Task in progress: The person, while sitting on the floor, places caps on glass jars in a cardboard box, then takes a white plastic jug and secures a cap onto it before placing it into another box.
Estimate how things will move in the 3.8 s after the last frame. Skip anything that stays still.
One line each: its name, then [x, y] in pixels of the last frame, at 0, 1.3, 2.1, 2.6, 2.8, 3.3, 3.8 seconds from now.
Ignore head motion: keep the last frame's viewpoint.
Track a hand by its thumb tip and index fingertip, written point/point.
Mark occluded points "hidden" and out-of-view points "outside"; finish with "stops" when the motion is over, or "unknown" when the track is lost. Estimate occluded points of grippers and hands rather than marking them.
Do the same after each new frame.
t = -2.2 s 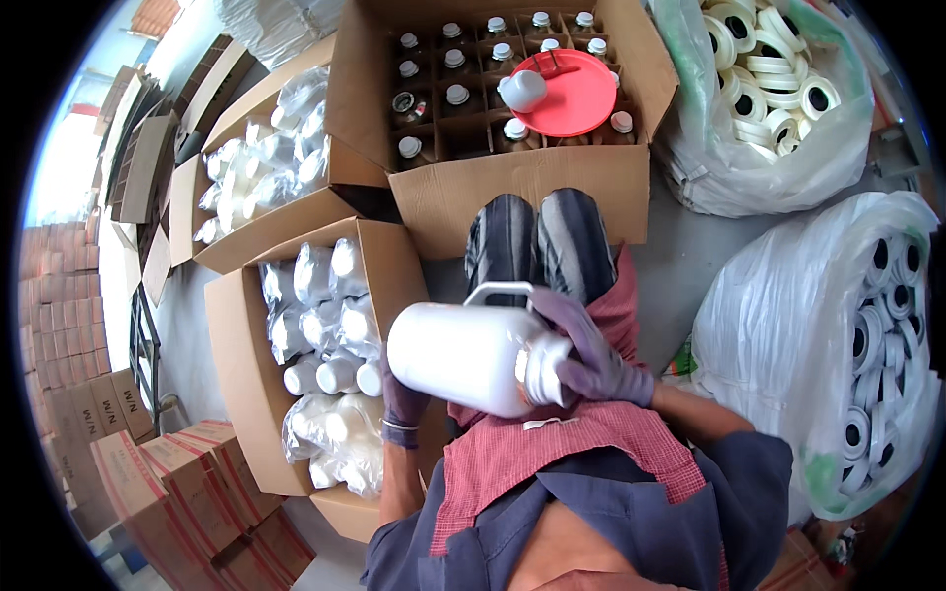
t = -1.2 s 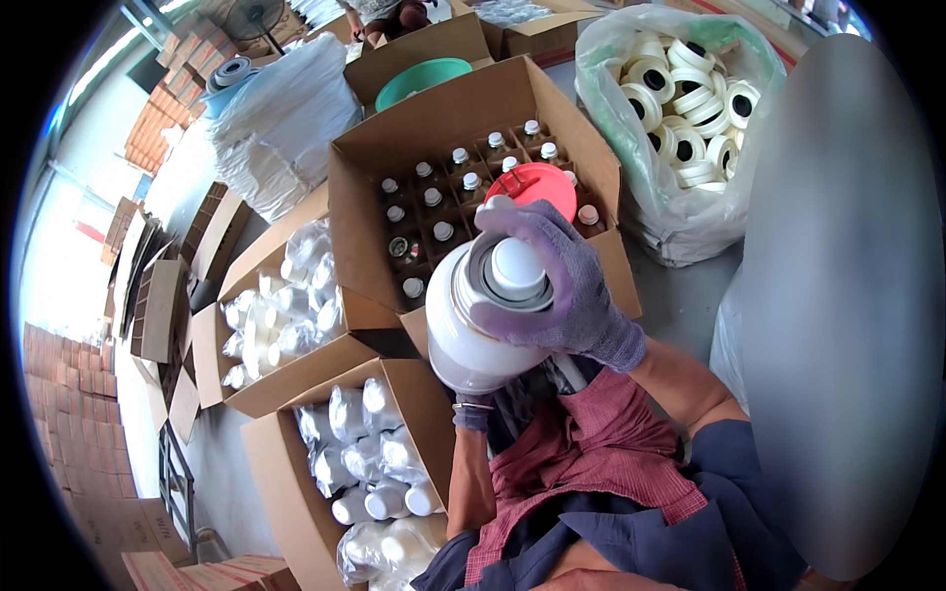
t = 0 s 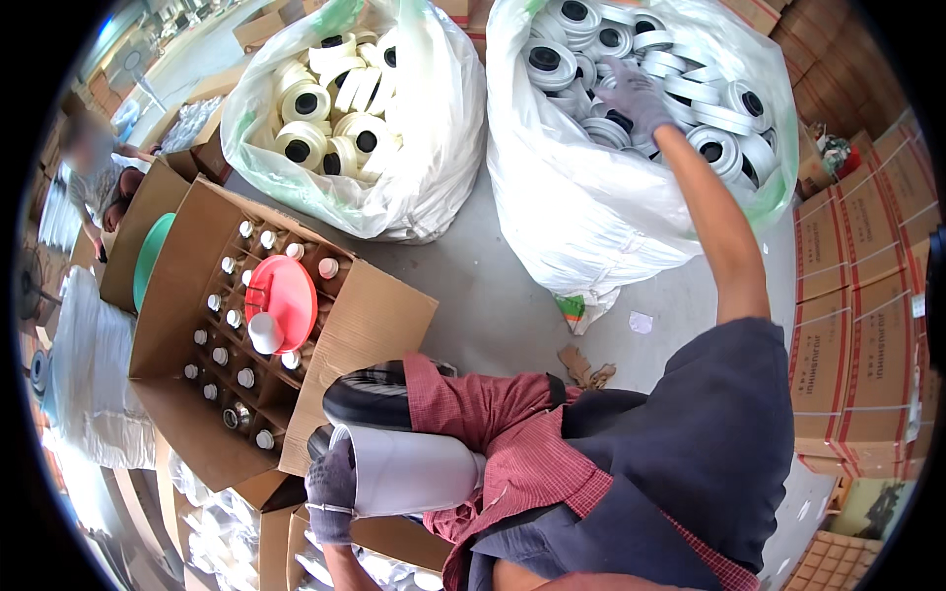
white thermos jug: [406, 473] [367, 520] [367, 520] [367, 520] [367, 520] [367, 520] [405, 490]
gray-white base cap with black center: [621, 112] [232, 444] [232, 436] [245, 470] [270, 459] [300, 445] [349, 467]
left hand: [357, 452]/[344, 440] [222, 494]/[217, 438] [278, 462]/[213, 444] [233, 498]/[233, 450] [224, 509]/[235, 446] [356, 491]/[305, 463] [382, 502]/[340, 466]
right hand: [591, 93]/[600, 69] [285, 421]/[228, 431] [256, 438]/[224, 426] [286, 453]/[244, 447] [296, 446]/[266, 470] [261, 395]/[272, 440] [341, 448]/[327, 446]

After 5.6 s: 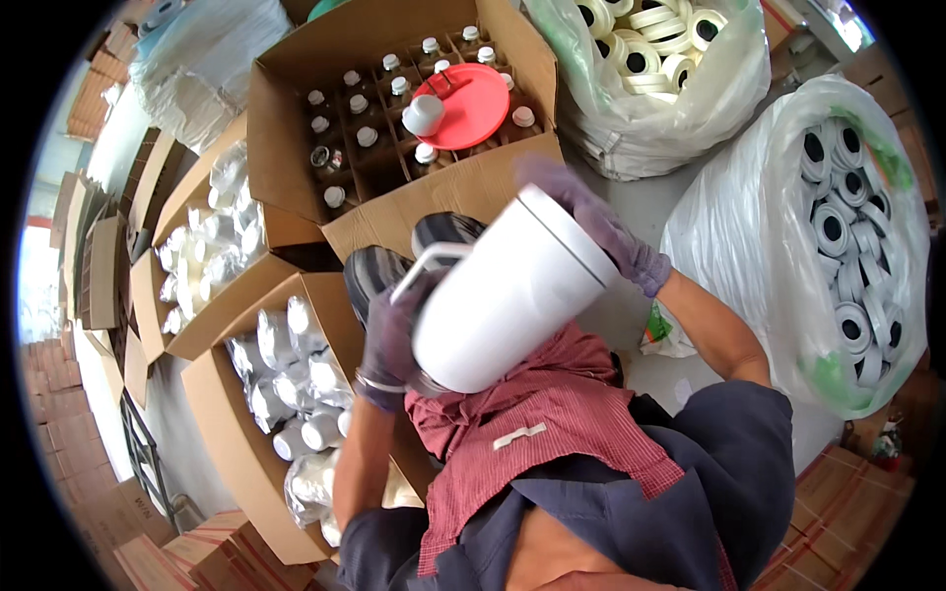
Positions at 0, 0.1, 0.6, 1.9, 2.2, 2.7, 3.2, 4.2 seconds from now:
white thermos jug: [503, 298] [489, 262] [476, 281] [344, 136] [357, 132] [345, 145] [407, 198] [398, 279]
gray-white base cap with black center: [569, 236] [576, 227] [545, 214] [294, 124] [306, 110] [308, 83] [431, 129] [457, 302]
white cup lid: [423, 114] [423, 114] [423, 114] [425, 143] [425, 161] [399, 223] [360, 236] [269, 272]
red-handled pronged tool: [442, 83] [442, 83] [442, 83] [442, 83] [442, 83] [453, 91] [491, 40] [533, 114]
left hand: [426, 279]/[444, 272] [443, 289]/[446, 265] [395, 263]/[411, 249] [367, 165]/[351, 149] [371, 165]/[362, 149] [353, 180]/[335, 170] [357, 203]/[343, 184] [353, 274]/[351, 250]
right hand: [552, 191]/[524, 179] [557, 178]/[515, 198] [521, 174]/[495, 174] [446, 170]/[429, 133] [451, 131]/[428, 171] [458, 101]/[459, 95] [472, 48]/[475, 49] [509, 103]/[507, 110]

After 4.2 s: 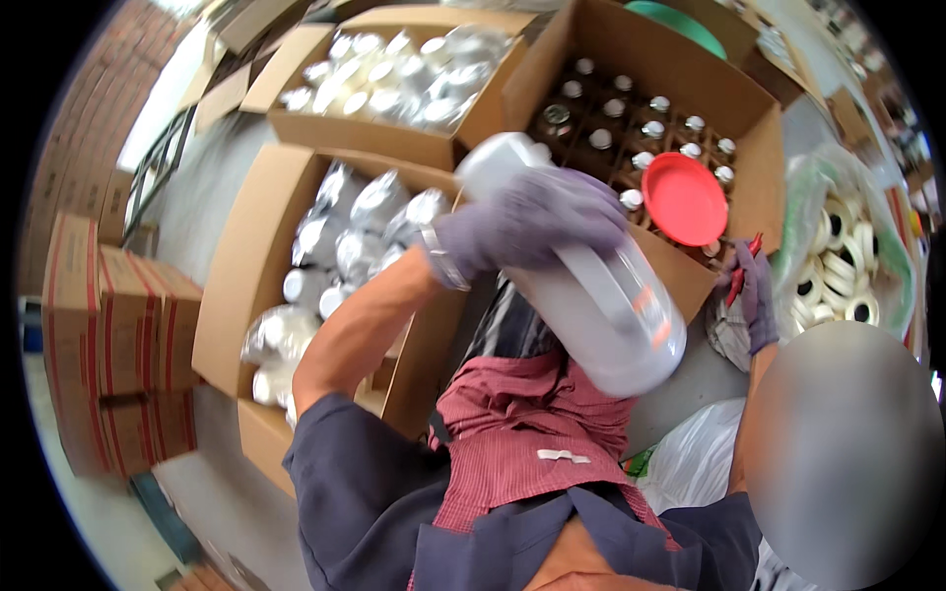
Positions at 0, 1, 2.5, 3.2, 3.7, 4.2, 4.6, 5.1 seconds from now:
white thermos jug: [588, 288] [581, 370] [581, 370] [559, 370] [468, 349] [351, 121] [371, 94] [381, 58]
white cup lid: [500, 167] [628, 288] [628, 288] [595, 286] [393, 290] hidden hidden hidden
red-handled pronged tool: [742, 269] [705, 220] stops
clear plastic bag: hidden [434, 219] [581, 227] [550, 341] [469, 349] [350, 121] [371, 94] [381, 58]
cream thermos jug: hidden hidden hidden hidden hidden [450, 52] [454, 26] outside
cream cup lid: hidden hidden hidden hidden [451, 46] [451, 46] [477, 20] outside
left hand: [591, 263]/[617, 252] [431, 200]/[438, 191] [556, 208]/[572, 209] [479, 395]/[489, 394] [413, 370]/[433, 359] [342, 187]/[342, 168] [359, 139]/[358, 126] [407, 76]/[409, 76]
right hand: [739, 246]/[731, 246] [584, 216]/[572, 203] [649, 239]/[660, 221] [576, 461]/[585, 455] [575, 400]/[578, 398] [443, 25]/[442, 32] [453, 76]/[454, 78] outside

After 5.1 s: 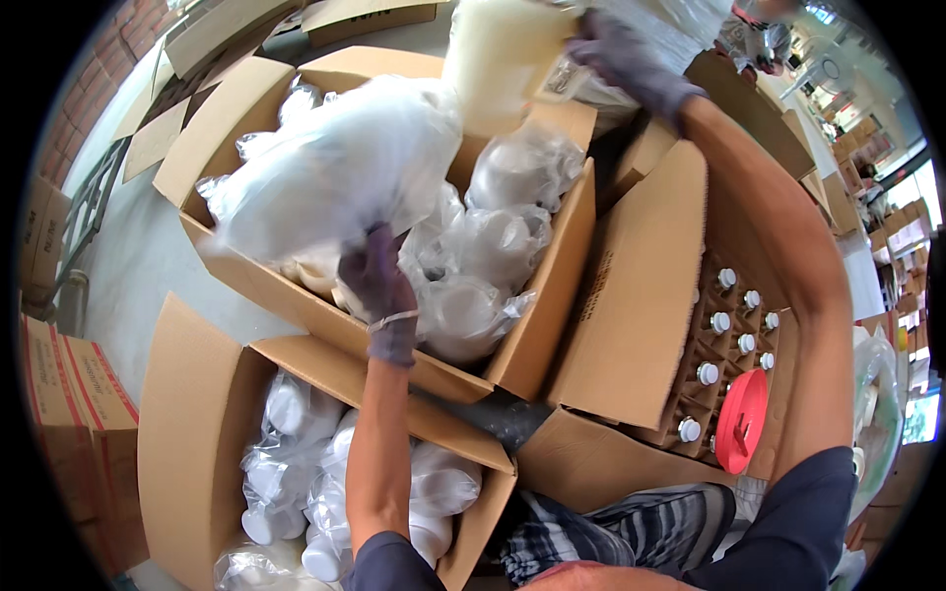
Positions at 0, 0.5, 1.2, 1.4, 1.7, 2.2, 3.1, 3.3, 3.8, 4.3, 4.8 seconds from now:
white thermos jug: [337, 170] [524, 184] [578, 255] [578, 255] [578, 255] [464, 163] [457, 123] [462, 129] [418, 120] [399, 155] [467, 174]
clear plastic bag: [337, 170] [525, 184] [578, 255] [578, 255] [578, 255] [464, 163] [457, 123] [462, 129] [418, 120] [399, 155] [467, 174]
cream thermos jug: [503, 62] [803, 153] [697, 546] [682, 507] outside [646, 586] stops
cream cup lid: [726, 119] hidden outside [778, 587] [750, 436] [741, 443] stops
silver glass flask liner: [604, 391] [604, 391] [604, 391] [604, 391] [604, 391] [604, 391] [604, 391] [604, 391] [604, 391] [580, 388] [728, 433]
left hand: [386, 225]/[387, 221] [562, 206]/[544, 178] [684, 569]/[681, 551] [669, 542]/[678, 512] outside [473, 216]/[438, 200] [444, 156]/[439, 161] [475, 172]/[462, 166] [439, 152]/[416, 168] [434, 184]/[421, 189] [596, 463]/[585, 411]
right hand: [567, 53]/[579, 53] [866, 272]/[872, 261] outside [749, 588]/[779, 590] [757, 431]/[771, 415] [720, 460]/[731, 441] [691, 422]/[702, 397] [687, 409]/[699, 387] [631, 438]/[635, 415] [572, 416]/[563, 387] [745, 444]/[771, 412]

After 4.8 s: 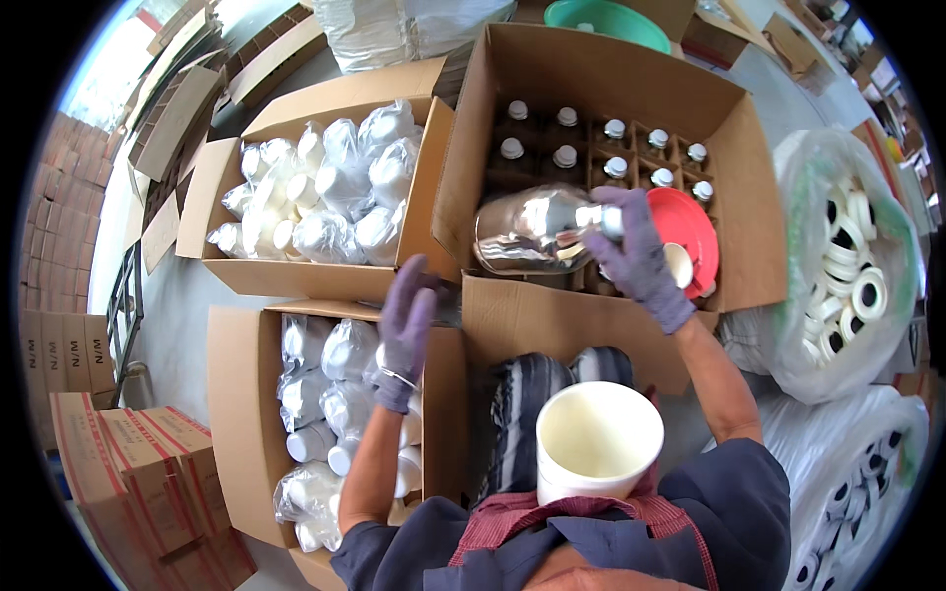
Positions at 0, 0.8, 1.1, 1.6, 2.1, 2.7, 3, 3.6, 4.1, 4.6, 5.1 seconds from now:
cream thermos jug: [596, 446] [596, 446] [521, 495] [542, 460] [561, 481] [592, 486] [576, 523] [597, 507] [595, 489] [608, 501] [595, 517]
silver glass flask liner: [538, 230] [524, 431] [551, 447] [598, 474] [619, 486] [611, 474] [584, 528] [602, 497] [598, 479] [607, 491] [598, 502]
cream base cap with black center: hidden hidden hidden hidden hidden hidden hidden hidden hidden [830, 296] [625, 239]
left hand: [421, 282]/[416, 254] [510, 431]/[483, 355] [476, 484]/[477, 456] [536, 458]/[536, 431] [487, 433]/[475, 399] [598, 491]/[596, 439] [571, 545]/[554, 495] [577, 513]/[595, 479] [554, 497]/[597, 440] [569, 467]/[583, 410] [625, 278]/[644, 271]
right hand: [586, 241]/[598, 202] [645, 496]/[654, 454] [614, 562]/[605, 489] [599, 579]/[646, 508] [625, 573]/[680, 517] [625, 497]/[627, 473] [569, 461]/[535, 455] [609, 493]/[585, 451] [722, 353]/[722, 340] [823, 304]/[832, 299] [669, 296]/[654, 274]

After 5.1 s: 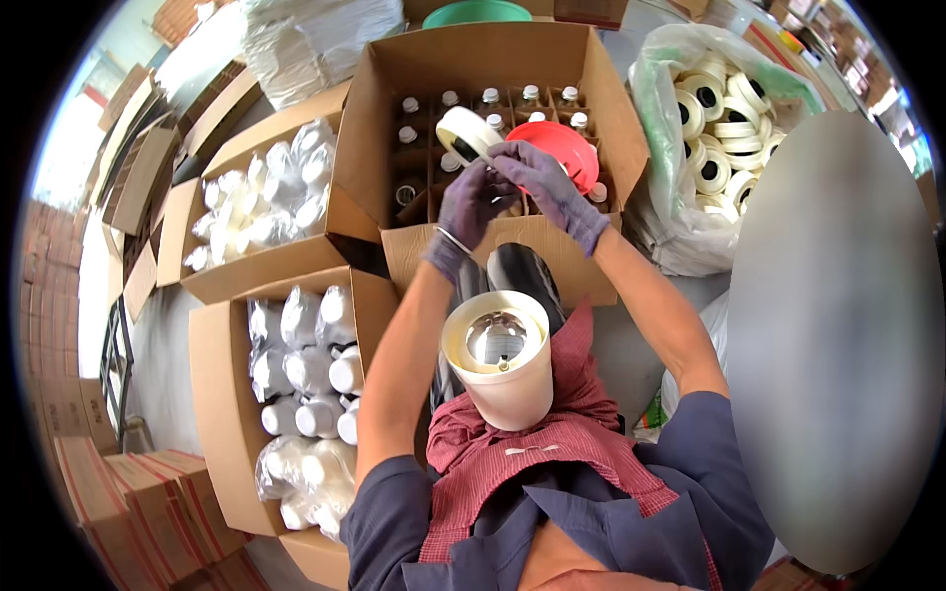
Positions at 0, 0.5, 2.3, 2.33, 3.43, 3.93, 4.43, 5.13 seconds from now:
cream thermos jug: [504, 363] [504, 363] [504, 363] [504, 363] [504, 363] [505, 376] [501, 378] [544, 405]
cream base cap with black center: [470, 137] [469, 171] [434, 223] [430, 221] [504, 261] [493, 323] [492, 325] [613, 374]
left hand: [484, 168]/[505, 164] [454, 200]/[450, 183] [391, 236]/[427, 210] [396, 237]/[429, 211] [506, 340]/[528, 288] [483, 382]/[492, 314] [448, 303]/[467, 274] [502, 367]/[513, 375]
right hand: [510, 161]/[501, 155] [497, 162]/[500, 140] [457, 247]/[425, 217] [454, 247]/[426, 212] [516, 237]/[478, 213] [521, 276]/[493, 272] [519, 344]/[505, 305] [619, 365]/[588, 328]

